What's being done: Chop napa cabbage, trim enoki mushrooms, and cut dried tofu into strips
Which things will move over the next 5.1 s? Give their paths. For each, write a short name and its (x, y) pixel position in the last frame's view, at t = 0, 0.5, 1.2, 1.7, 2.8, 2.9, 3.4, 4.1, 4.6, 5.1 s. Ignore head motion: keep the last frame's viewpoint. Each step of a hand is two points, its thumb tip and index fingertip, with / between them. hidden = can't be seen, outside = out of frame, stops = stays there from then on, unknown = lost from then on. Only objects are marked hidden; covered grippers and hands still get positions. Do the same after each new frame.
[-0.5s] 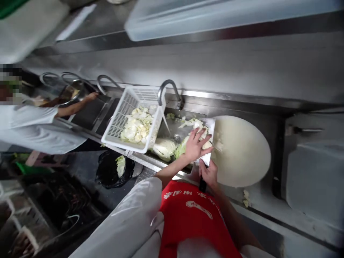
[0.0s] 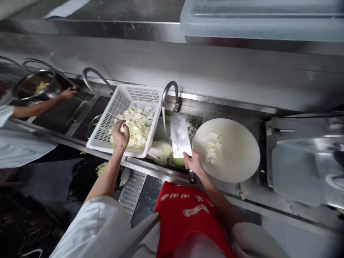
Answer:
steel cleaver: (181, 138) (200, 145) (223, 154) (155, 135) (193, 145) (204, 147) (221, 152) stops
white plastic basket: (128, 120) (128, 120) (128, 120) (128, 120) (132, 121) (133, 120) (125, 115) (123, 114) (125, 116) (123, 114)
bunch of chopped cabbage: (213, 146) (213, 146) (220, 149) (149, 126) hidden hidden hidden hidden hidden hidden
left hand: (130, 124)/(129, 122) (218, 141)/(221, 135) (226, 158)/(226, 148) (153, 126)/(150, 119) (121, 148)/(115, 147) (122, 145)/(116, 144) (114, 138)/(111, 137) (109, 138)/(114, 137) (123, 142)/(118, 138) (116, 139)/(112, 136)

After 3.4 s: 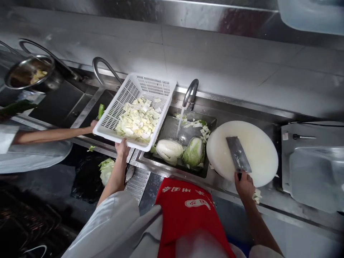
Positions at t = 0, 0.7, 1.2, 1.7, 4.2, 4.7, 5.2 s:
white plastic basket: (136, 112) (135, 111) (137, 113) (135, 111) (141, 118) stops
cabbage leaf scraps: (199, 127) (199, 127) (199, 127) (199, 127) (199, 127) (199, 127) (206, 130)
left hand: (127, 138)/(123, 136) (123, 138)/(127, 136) (137, 142)/(130, 138) (130, 139)/(124, 135) unknown

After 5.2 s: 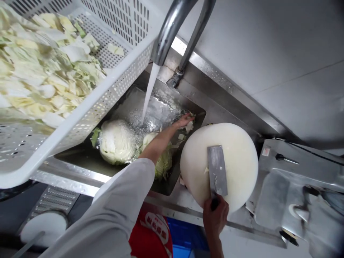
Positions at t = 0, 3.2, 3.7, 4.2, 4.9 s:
steel cleaver: (217, 172) (215, 171) (213, 170) (211, 169) (248, 183)
large green napa cabbage: (160, 158) (152, 148) (154, 150) (157, 154) (216, 165)
left hand: (193, 118)/(191, 115) (154, 136)/(151, 139) unknown
right hand: (211, 198)/(217, 194) (209, 197)/(215, 192) (209, 197)/(213, 192) (208, 195)/(212, 189) (244, 207)/(238, 200)

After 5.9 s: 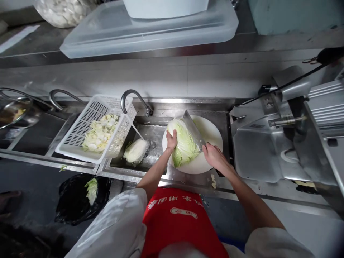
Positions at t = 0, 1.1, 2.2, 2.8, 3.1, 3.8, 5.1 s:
steel cleaver: (194, 131) (187, 135) (224, 152) (205, 122) (202, 122) (203, 121) hidden
large green napa cabbage: (183, 142) (182, 140) (193, 137) (199, 131) (199, 132) stops
left hand: (174, 130)/(167, 130) (176, 130)/(169, 125) (186, 130)/(181, 125) (190, 127)/(185, 121) (192, 127)/(187, 120) (194, 126)/(191, 120) (194, 122)/(195, 110)
right hand: (203, 147)/(204, 150) (195, 148)/(198, 153) (230, 172)/(231, 177) (217, 140)/(220, 144) (213, 135)/(215, 140) (215, 130)/(219, 137) unknown

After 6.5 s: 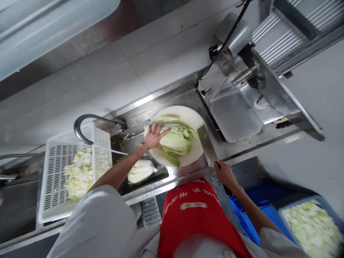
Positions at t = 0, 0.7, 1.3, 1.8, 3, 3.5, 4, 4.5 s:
steel cleaver: (207, 145) (210, 146) (207, 145) (188, 129) (171, 122) (175, 125) (171, 131) (174, 130)
large green napa cabbage: (173, 137) (173, 134) (173, 144) (171, 138) (168, 141) (166, 139) (164, 141) (162, 142)
left hand: (164, 147)/(170, 129) (165, 116)/(162, 120) (162, 163)/(169, 146) (171, 152)/(164, 132) (169, 152)/(162, 133) (170, 149)/(159, 132) (170, 150)/(160, 132) (160, 145)/(155, 134)
right hand: (215, 163)/(214, 168) (216, 163)/(215, 169) (212, 162)/(211, 166) (198, 147)/(200, 149) (182, 131)/(184, 135) (188, 140)/(192, 143) (179, 142)/(182, 146) (183, 144)/(186, 147)

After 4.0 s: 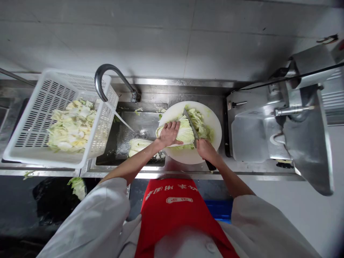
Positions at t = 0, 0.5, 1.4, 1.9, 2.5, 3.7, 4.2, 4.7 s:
steel cleaver: (191, 126) (196, 127) (183, 126) (186, 127) (178, 124) (177, 134) (172, 128) (175, 126)
large green napa cabbage: (180, 132) (180, 133) (174, 133) (173, 132) (169, 133) (168, 135) (166, 133) (168, 132)
left hand: (183, 144)/(180, 122) (177, 135)/(174, 122) (176, 133)/(174, 124) (169, 131)/(165, 125) (169, 132)/(167, 128) (164, 129)/(166, 128) (165, 129)/(167, 129) (160, 130)/(157, 121)
right hand: (196, 140)/(195, 145) (200, 144)/(200, 148) (188, 142)/(188, 144) (192, 143)/(193, 146) (183, 141)/(184, 144) (181, 153)/(183, 155) (178, 147)/(179, 149) (180, 145)/(182, 148)

